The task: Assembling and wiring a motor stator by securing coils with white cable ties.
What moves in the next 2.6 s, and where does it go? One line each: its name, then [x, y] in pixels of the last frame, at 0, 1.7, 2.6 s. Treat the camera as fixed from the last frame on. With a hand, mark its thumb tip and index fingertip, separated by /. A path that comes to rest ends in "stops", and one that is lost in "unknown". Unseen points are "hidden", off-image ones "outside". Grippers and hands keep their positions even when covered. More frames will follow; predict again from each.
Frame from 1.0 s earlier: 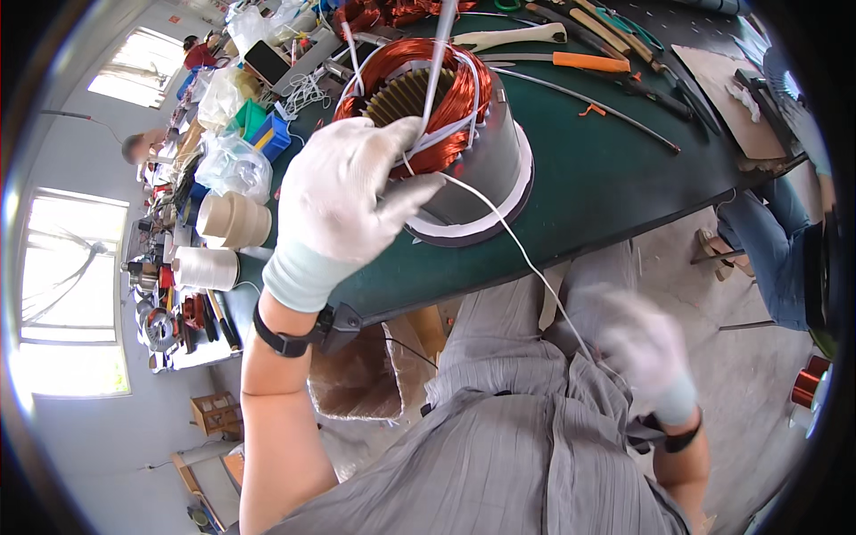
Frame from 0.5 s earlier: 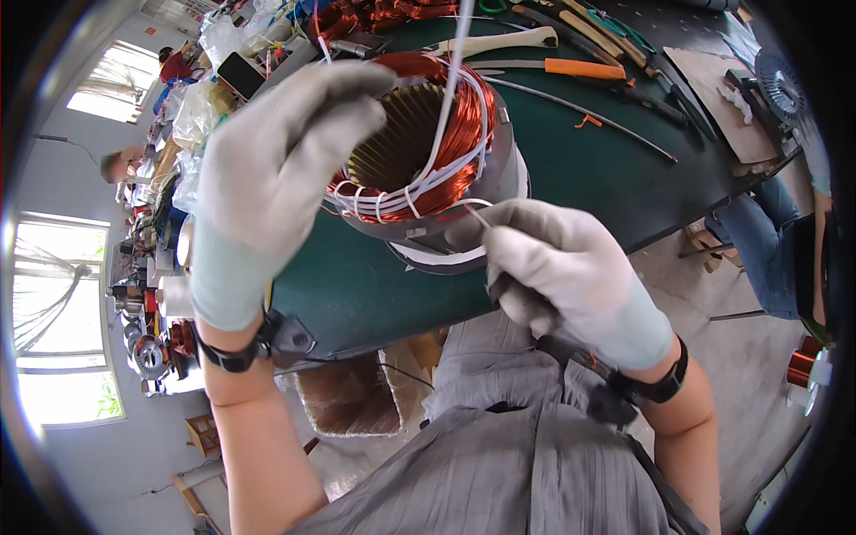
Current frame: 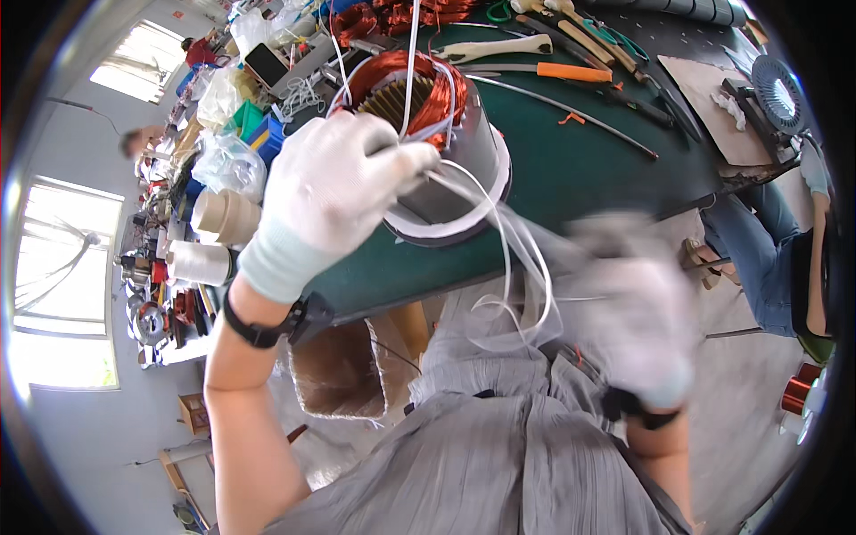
white binding cord: [532, 261] [518, 270] [438, 202]
thin metal lacing needle: [580, 300] hidden [447, 203]
left hand: [406, 181]/[424, 156] [415, 183]/[396, 153] [398, 140]/[426, 108]
right hand: [579, 320]/[583, 234] [758, 400]/[765, 381] [463, 233]/[480, 266]

